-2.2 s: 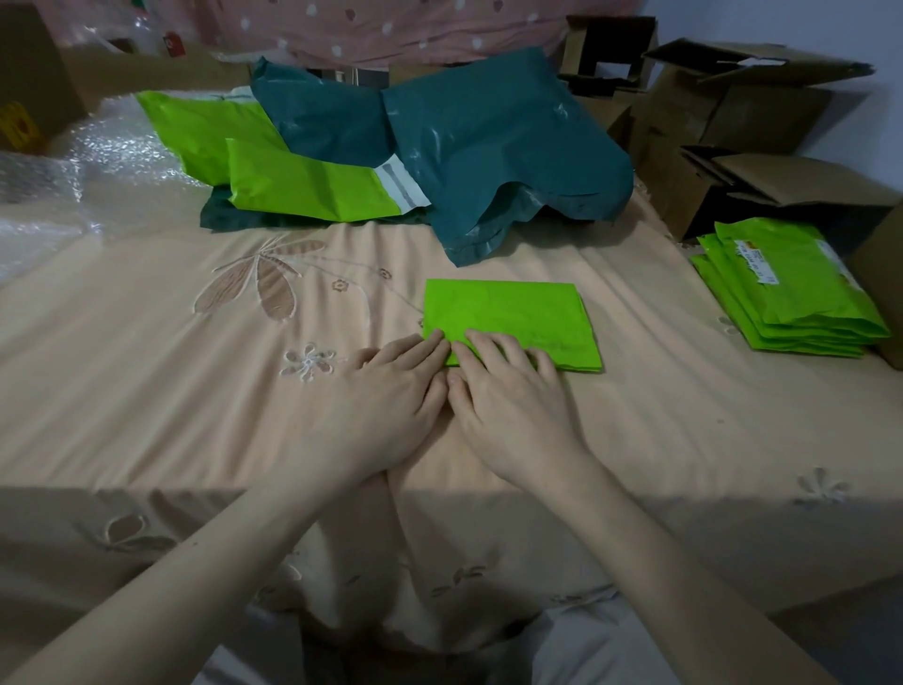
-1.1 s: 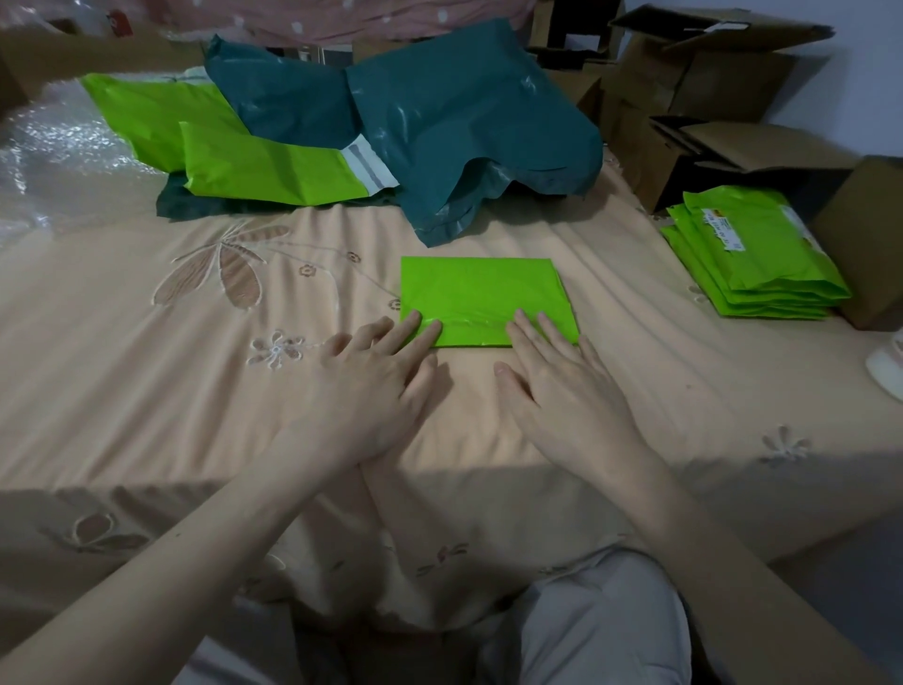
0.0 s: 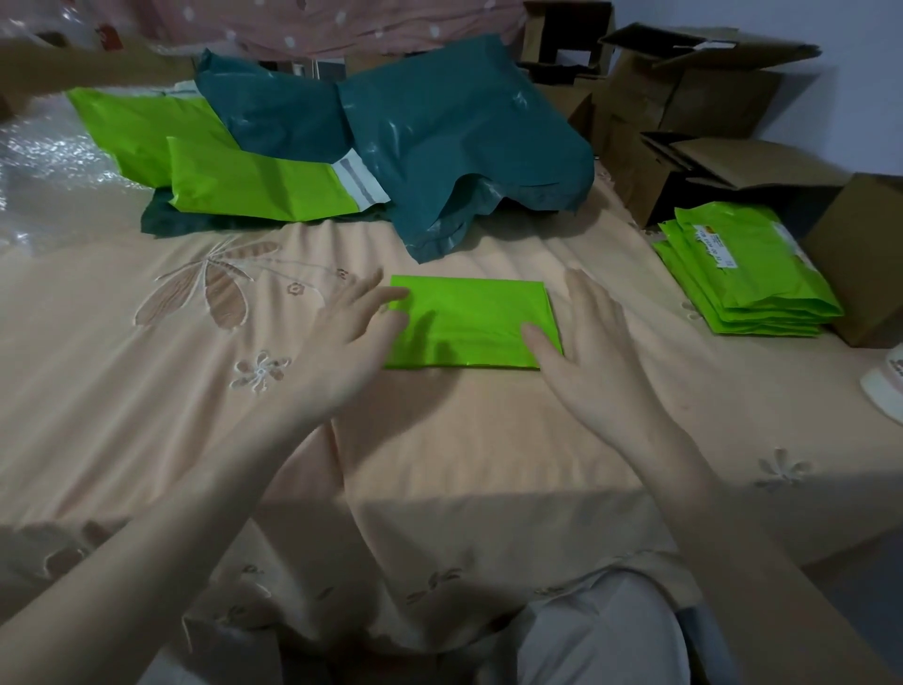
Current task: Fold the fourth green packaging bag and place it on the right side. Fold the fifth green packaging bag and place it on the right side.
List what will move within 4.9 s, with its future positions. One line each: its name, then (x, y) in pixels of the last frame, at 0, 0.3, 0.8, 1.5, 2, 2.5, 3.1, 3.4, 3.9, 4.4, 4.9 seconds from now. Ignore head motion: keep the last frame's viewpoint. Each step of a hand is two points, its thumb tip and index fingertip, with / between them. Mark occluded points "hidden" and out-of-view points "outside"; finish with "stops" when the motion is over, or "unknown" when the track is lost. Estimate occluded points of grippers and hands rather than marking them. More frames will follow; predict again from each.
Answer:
lime green mailer bag: (470, 322) (467, 323) (474, 318) (611, 276) (764, 249) (735, 250) (752, 232) stops
left hand: (409, 310)/(421, 285) (457, 306)/(458, 271) (460, 310)/(447, 270) (577, 263)/(537, 264) (724, 229)/(701, 209) (729, 240)/(697, 213) (746, 191)/(720, 153) (671, 157)/(656, 96) (387, 152)/(357, 88) (289, 222)/(283, 170) (311, 216)/(317, 218)
right hand: (524, 322)/(564, 272) (468, 310)/(468, 275) (467, 312)/(487, 271) (635, 270)/(663, 245) (808, 245)/(812, 231) (747, 240)/(753, 227) (789, 182)/(807, 156) (702, 156)/(722, 108) (432, 156)/(443, 105) (337, 218)/(329, 191) (355, 201)/(349, 204)

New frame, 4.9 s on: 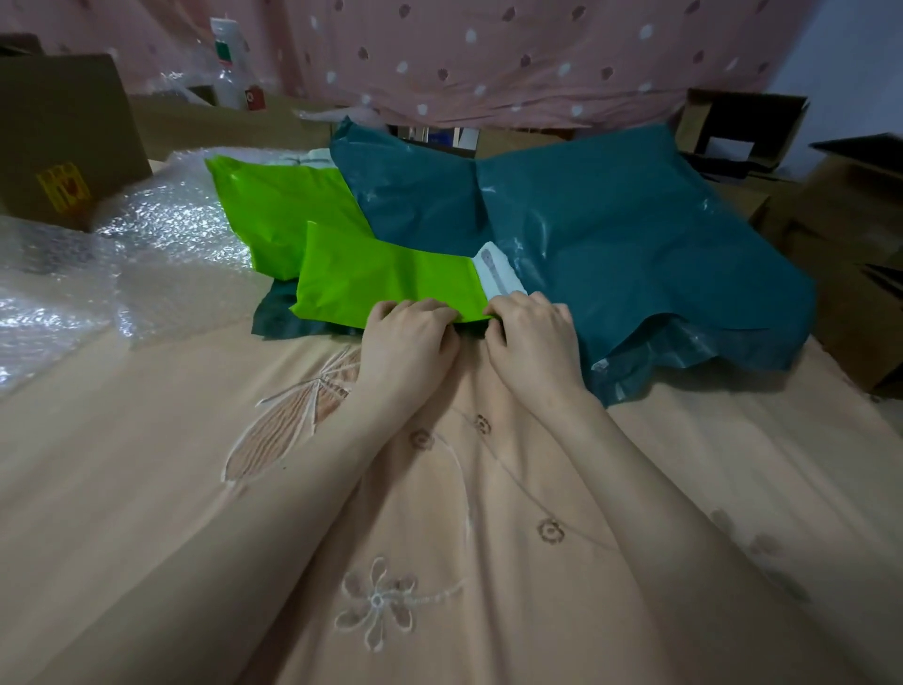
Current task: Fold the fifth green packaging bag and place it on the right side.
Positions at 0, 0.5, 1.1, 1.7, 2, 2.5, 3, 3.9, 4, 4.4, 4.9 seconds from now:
lime green mailer bag: (399, 280) (461, 231) (599, 316) (671, 400) (627, 410) (582, 527) (581, 535) (611, 563) (609, 562) (595, 542) (635, 583)
left hand: (447, 332)/(449, 329) (450, 233)/(443, 251) (564, 258)/(599, 277) (865, 426)/(858, 362) (640, 380)/(542, 293) (555, 474)/(515, 418) (616, 576)/(585, 496) (597, 443)/(577, 374) (597, 446)/(581, 384) (576, 452)/(537, 387) (550, 506)/(500, 450)
right hand: (501, 319)/(490, 317) (606, 276)/(679, 136) (752, 352)/(762, 325) (879, 420)/(754, 358) (783, 447)/(766, 391) (696, 531)/(746, 476) (616, 588)/(612, 507) (642, 465)/(652, 397) (605, 462)/(613, 399) (615, 452)/(641, 410) (678, 532)/(718, 496)

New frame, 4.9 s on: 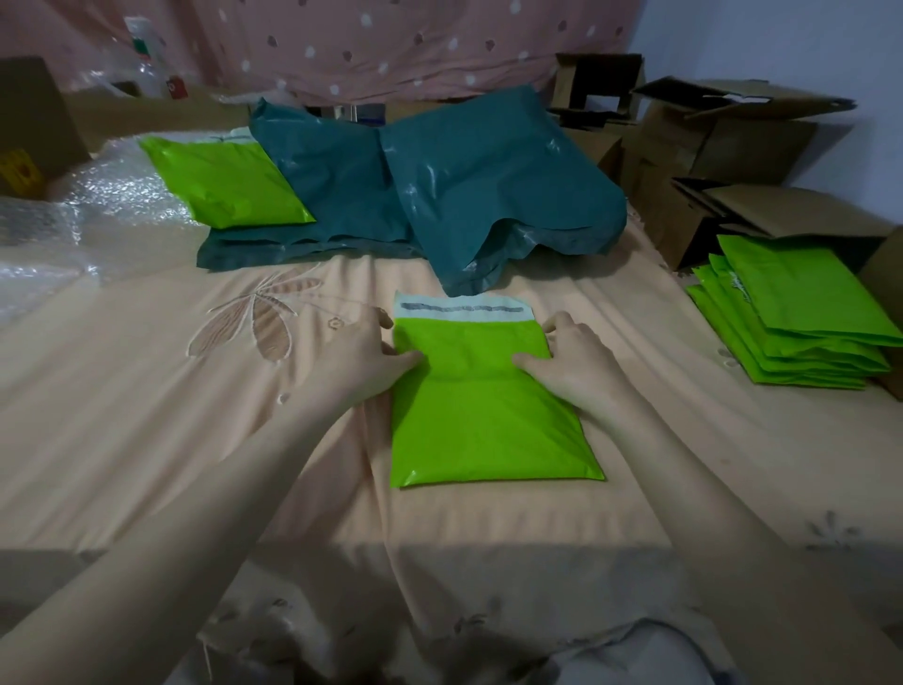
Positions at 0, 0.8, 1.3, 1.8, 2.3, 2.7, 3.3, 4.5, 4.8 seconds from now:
lime green mailer bag: (483, 388) (475, 345) (476, 356) (478, 368) (476, 366) stops
left hand: (421, 346)/(389, 321) (379, 318)/(399, 311) (413, 341)/(419, 307) (411, 326)/(377, 290) (416, 335)/(391, 308) (417, 335)/(411, 320) (398, 323)/(404, 294) (445, 349)/(442, 315) (449, 347)/(420, 310)
right hand: (510, 355)/(543, 335) (560, 320)/(542, 319) (567, 288)/(558, 313) (532, 348)/(541, 324) (533, 349)/(548, 324) (531, 356)/(544, 333) (558, 351)/(527, 312) (461, 357)/(500, 319) (462, 353)/(515, 305)

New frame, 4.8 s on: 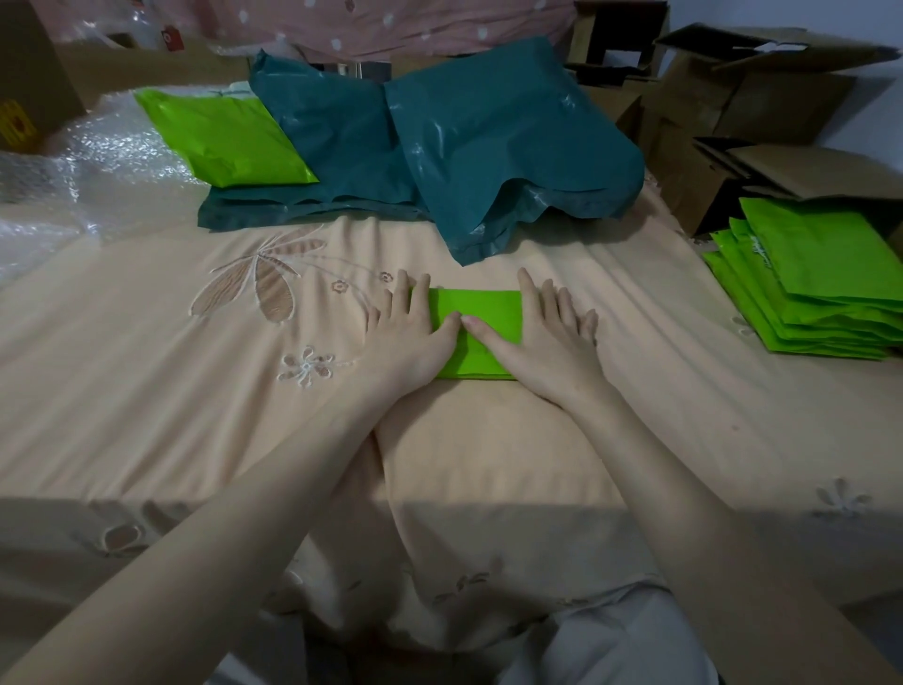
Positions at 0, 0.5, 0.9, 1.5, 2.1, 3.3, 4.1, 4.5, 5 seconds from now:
lime green mailer bag: (477, 333) (468, 328) (504, 306) (510, 298) (509, 300) (540, 302) (660, 287) stops
left hand: (455, 311)/(426, 273) (402, 351)/(421, 323) (443, 355)/(447, 308) (454, 352)/(448, 313) (456, 347)/(450, 313) (488, 250)/(456, 219) (650, 288)/(638, 262) (649, 292)/(637, 267) (655, 286)/(645, 248)
right hand: (469, 316)/(524, 269) (460, 355)/(460, 317) (451, 357)/(447, 314) (482, 347)/(494, 325) (548, 352)/(572, 338) (578, 291)/(603, 257) (691, 305)/(707, 269) (673, 304)/(692, 276) (667, 289)/(693, 247)

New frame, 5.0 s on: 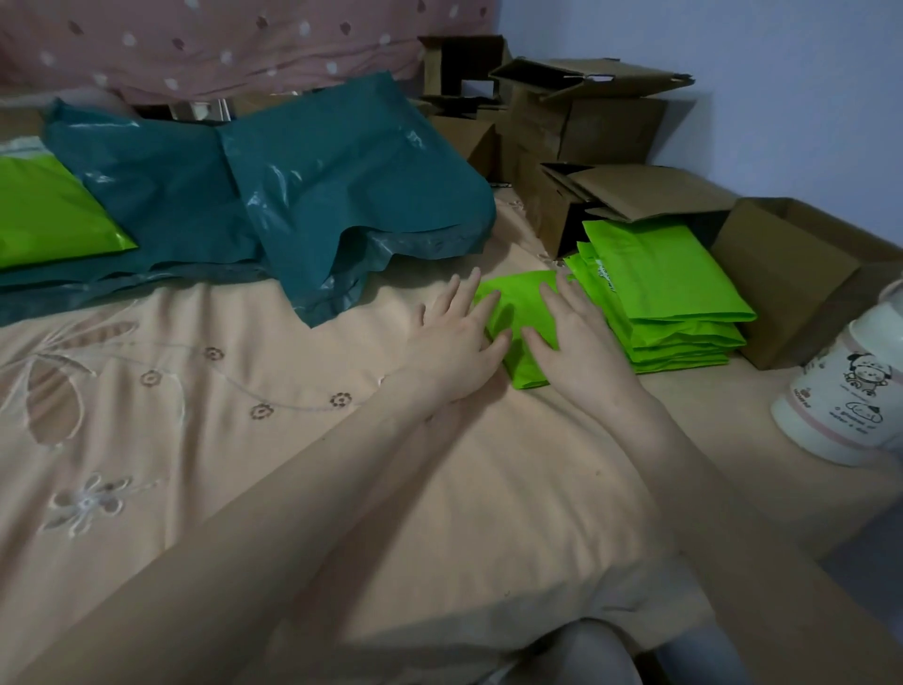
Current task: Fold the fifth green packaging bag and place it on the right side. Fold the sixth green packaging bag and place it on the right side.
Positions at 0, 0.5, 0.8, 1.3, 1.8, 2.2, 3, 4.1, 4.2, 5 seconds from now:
lime green mailer bag: (521, 323) (538, 329) stops
lime green mailer bag: (49, 209) (49, 209) (49, 209) (49, 209) (42, 214) (61, 204) (288, 313) (328, 397) (329, 399) (335, 404)
left hand: (510, 325)/(498, 284) (393, 273)/(373, 203) (215, 249)/(177, 178) outside outside outside (143, 319)/(138, 276) (189, 434)/(184, 452) (196, 438)/(181, 453) (288, 410)/(290, 367)
right hand: (522, 326)/(543, 278) (434, 267)/(454, 206) (279, 238)/(295, 173) (41, 232)/(60, 175) (14, 230)/(61, 200) (10, 234)/(81, 175) (289, 313)/(313, 268) (387, 420)/(396, 389) (388, 420)/(397, 389) (301, 408)/(313, 370)

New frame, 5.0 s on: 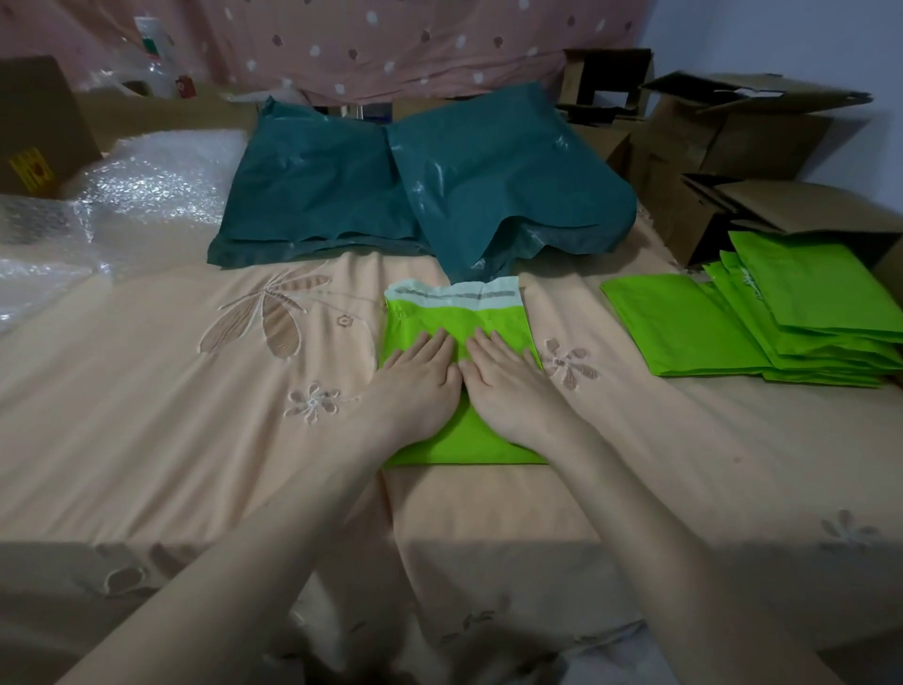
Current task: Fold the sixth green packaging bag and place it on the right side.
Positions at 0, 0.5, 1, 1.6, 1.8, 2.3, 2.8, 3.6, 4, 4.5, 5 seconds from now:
lime green mailer bag: (460, 373) (463, 376) (468, 385) (469, 385) (466, 377) (461, 371) (466, 369) (467, 372) (470, 368) (477, 327) (479, 343)
left hand: (454, 360)/(452, 328) (456, 359)/(446, 322) (456, 316)/(455, 288) (455, 309)/(422, 266) (409, 283)/(412, 259) (456, 357)/(463, 369) (459, 358)/(466, 363) (394, 340)/(382, 320) (401, 348)/(398, 338) (398, 313)/(405, 307) (409, 293)/(414, 308)
right hand: (464, 361)/(468, 333) (463, 361)/(471, 327) (458, 322)/(452, 291) (485, 297)/(505, 274) (503, 300)/(503, 281) (468, 378)/(474, 370) (465, 386)/(474, 369) (530, 359)/(539, 336) (537, 363)/(532, 353) (551, 327)/(540, 320) (587, 288)/(547, 321)

